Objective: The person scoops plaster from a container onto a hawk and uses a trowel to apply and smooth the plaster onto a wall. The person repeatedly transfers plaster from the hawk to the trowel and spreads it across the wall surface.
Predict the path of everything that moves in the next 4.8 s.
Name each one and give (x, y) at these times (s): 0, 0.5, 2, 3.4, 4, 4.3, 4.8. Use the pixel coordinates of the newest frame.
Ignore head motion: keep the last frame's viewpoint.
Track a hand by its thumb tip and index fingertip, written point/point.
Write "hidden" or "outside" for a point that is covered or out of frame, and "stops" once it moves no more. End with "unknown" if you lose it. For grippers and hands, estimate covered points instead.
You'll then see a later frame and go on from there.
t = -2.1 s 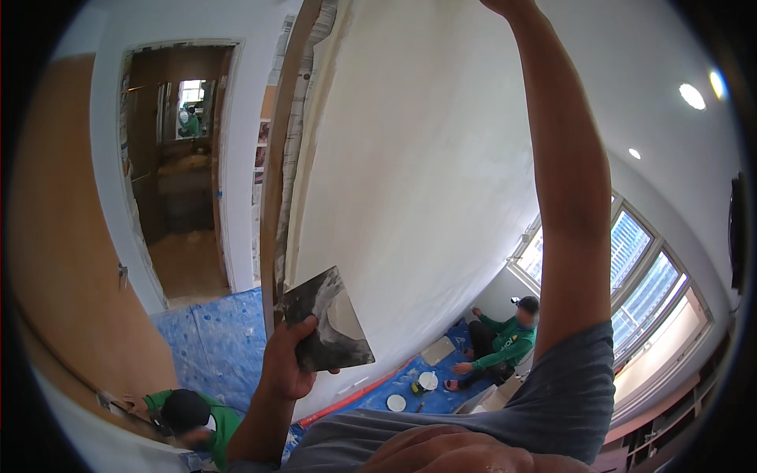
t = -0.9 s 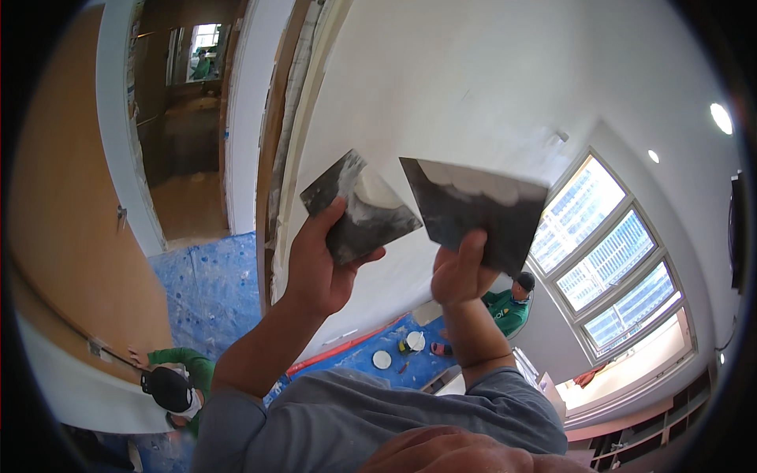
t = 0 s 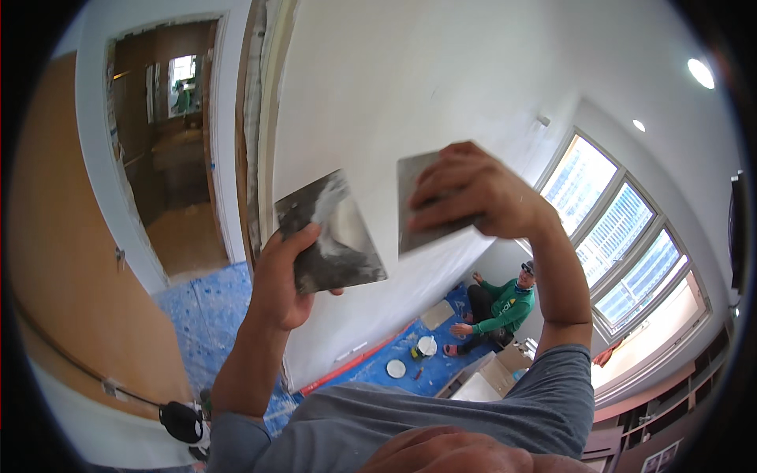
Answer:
plaster-loaded metal plate (hawk): (331, 234) (313, 281) (347, 229) (321, 260) (311, 269) (310, 268) (317, 264)
flat metal scraper blade (trowel): (435, 201) hidden (403, 160) hidden hidden (455, 23) (417, 111)
left hand: (310, 225)/(323, 217) (292, 276)/(304, 266) (327, 221)/(341, 217) (300, 255)/(311, 244) (293, 265)/(306, 256) (293, 259)/(307, 255) (301, 257)/(312, 249)
right hand: (453, 215)/(419, 222) outside (422, 170)/(386, 138) outside outside (474, 32)/outside (427, 138)/(406, 99)

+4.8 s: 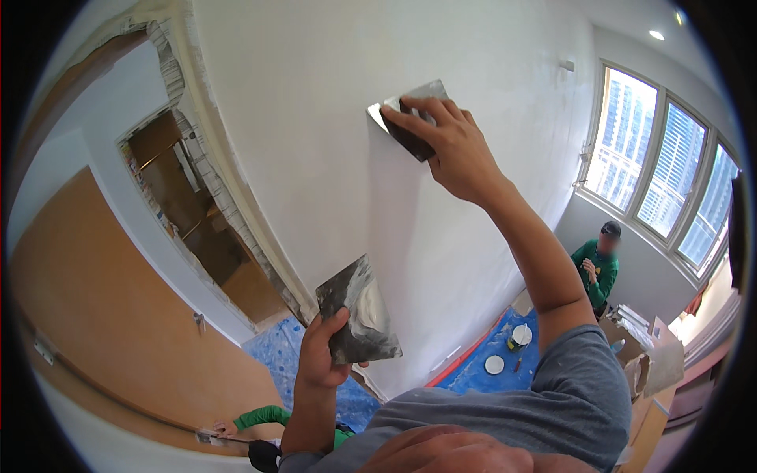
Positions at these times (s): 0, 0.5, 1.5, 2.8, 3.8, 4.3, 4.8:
plaster-loaded metal plate (hawk): (358, 312) (370, 297) (387, 356) (439, 384) (409, 467) outside outside
flat metal scraper blade (trowel): (410, 118) (431, 313) (421, 355) (464, 349) (422, 446) (398, 466) outside
left hand: (339, 311)/(352, 297) (345, 301)/(360, 290) (395, 371)/(393, 348) (430, 379)/(435, 374) outside/(410, 469) outside outside
right hand: (436, 143)/(391, 111) (432, 330)/(439, 317) (427, 343)/(397, 340) (468, 338)/(455, 349) (424, 459)/(419, 451) (464, 469)/(464, 465) outside

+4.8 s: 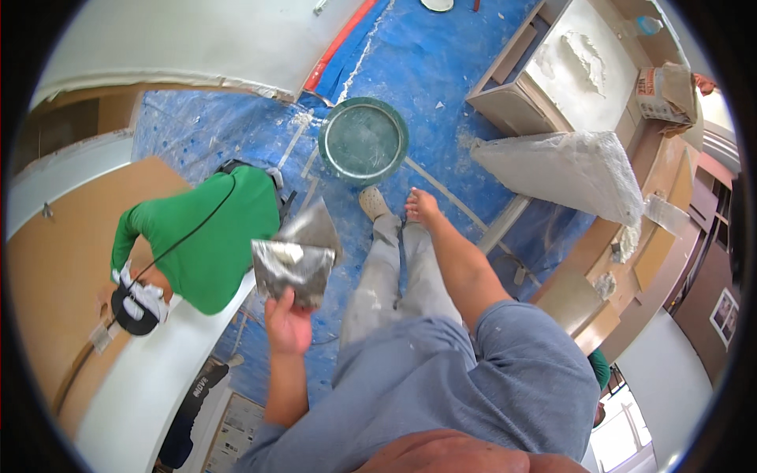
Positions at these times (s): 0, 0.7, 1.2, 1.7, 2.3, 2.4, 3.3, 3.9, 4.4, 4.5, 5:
plaster-loaded metal plate (hawk): (292, 272) (295, 285) (295, 285) (303, 285) (372, 307) (378, 313) (158, 370) (57, 283) hidden hidden hidden
flat metal scraper blade (trowel): (312, 228) (310, 250) (314, 246) (332, 239) (422, 251) (430, 254) (119, 323) (24, 216) hidden hidden hidden
green bucket: (363, 141) (363, 141) (359, 143) (415, 182) (497, 231) (495, 215) stops
left hand: (287, 289)/(284, 269) (294, 298)/(288, 280) (293, 303)/(288, 280) (300, 309)/(296, 277) (363, 337)/(364, 292) (371, 344)/(372, 298) (174, 395)/(151, 361) (75, 318)/(61, 276) unknown
right hand: (410, 190)/(411, 190) (390, 167)/(390, 176) (356, 161)/(352, 162) (445, 191)/(441, 193) (525, 240)/(524, 242) (534, 240)/(533, 244) unknown

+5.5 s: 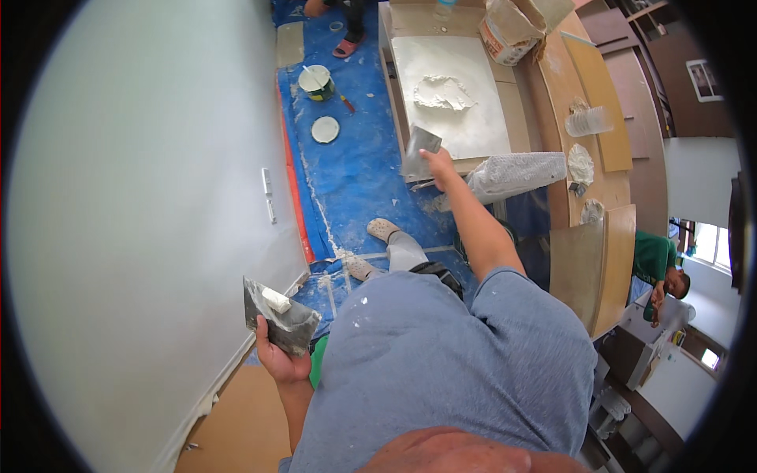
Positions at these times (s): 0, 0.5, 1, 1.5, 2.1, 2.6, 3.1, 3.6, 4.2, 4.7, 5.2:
plaster-loaded metal plate (hawk): (280, 316) (313, 286) (313, 264) (305, 207) (223, 326) (207, 455) outside (240, 465) (241, 450) stops
flat metal scraper blade (trowel): (421, 154) (450, 114) (457, 135) (372, 121) (212, 258) (161, 451) outside hidden hidden hidden hidden
left hand: (257, 321)/(266, 300) (289, 284)/(300, 273) (290, 259)/(304, 251) (277, 210)/(286, 193) (197, 340)/(196, 306) (190, 465)/(173, 440) outside/(197, 468) outside/(221, 461) (237, 458)/(228, 450) (235, 456)/(225, 446) (231, 458)/(220, 446)
right hand: (421, 147)/(417, 145) (461, 121)/(447, 109) (463, 142)/(450, 135) (387, 133)/(377, 116) (247, 253)/(210, 297) (192, 445)/(193, 467) outside unknown

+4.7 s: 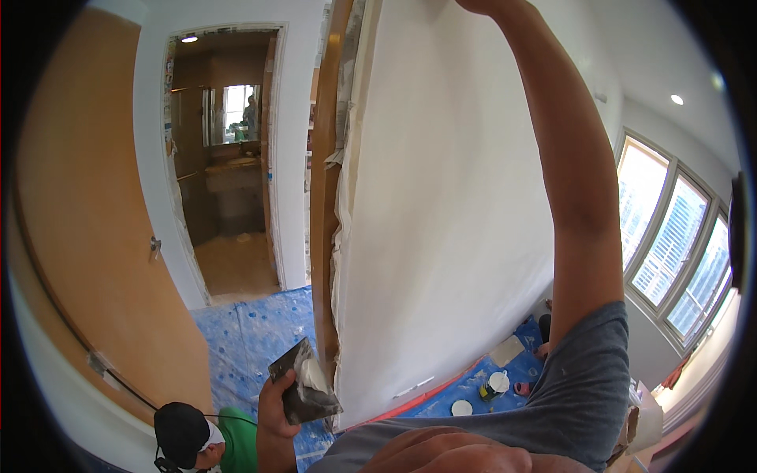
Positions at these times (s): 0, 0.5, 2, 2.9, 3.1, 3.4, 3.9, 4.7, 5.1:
plaster-loaded metal plate (hawk): (305, 382) (301, 378) (302, 394) (314, 389) (319, 372) (334, 340) (388, 305) (377, 301) (325, 289)
flat metal scraper blade (trowel): hidden hidden (396, 221) (429, 92) (436, 63) (418, 196) (475, 304) (457, 253) (454, 215)
left hand: (289, 373)/(296, 363) (287, 366)/(298, 357) (287, 379)/(298, 370) (291, 386)/(299, 369) (297, 370)/(304, 350) (312, 333)/(321, 313) (358, 296)/(372, 287) (362, 290)/(367, 266) (307, 285)/(302, 260)
right hand: outside outside (409, 240)/(370, 205) outside (463, 78)/(423, 44) (435, 211)/(397, 182) (480, 318)/(508, 292) (471, 278)/(440, 287) (488, 213)/(449, 223)

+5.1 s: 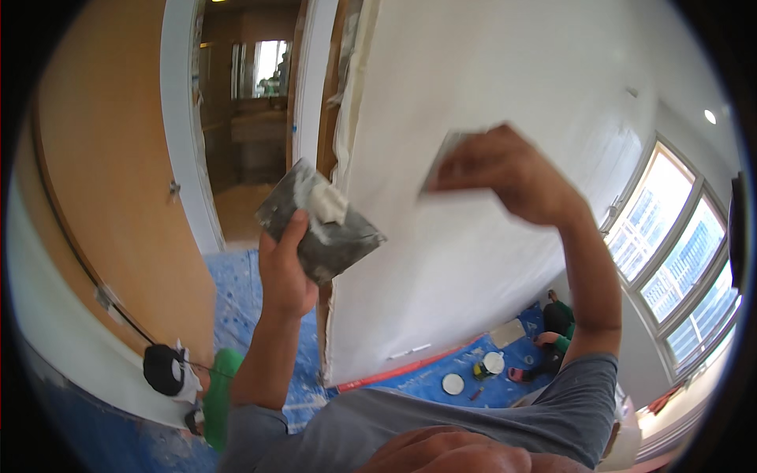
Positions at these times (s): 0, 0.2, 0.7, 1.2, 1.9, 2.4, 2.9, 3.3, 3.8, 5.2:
plaster-loaded metal plate (hawk): (319, 221) (297, 232) (273, 242) (275, 239) (272, 243) (274, 241) (274, 241) (276, 242) (280, 242) (270, 261)
flat metal scraper blade (trowel): (452, 163) hidden hidden hidden hidden hidden hidden (407, 38) (411, 74) hidden
left hand: (302, 214)/(303, 192) (273, 225)/(274, 205) (253, 236)/(254, 214) (255, 234)/(258, 215) (252, 238)/(251, 218) (254, 234)/(256, 215) (258, 232)/(258, 214) (258, 232)/(260, 216) (260, 233)/(263, 215) (249, 257)/(249, 234)
right hand: (489, 168)/(445, 170) (498, 16)/outside outside outside outside outside outside (433, 32)/outside (417, 88)/(390, 48) outside

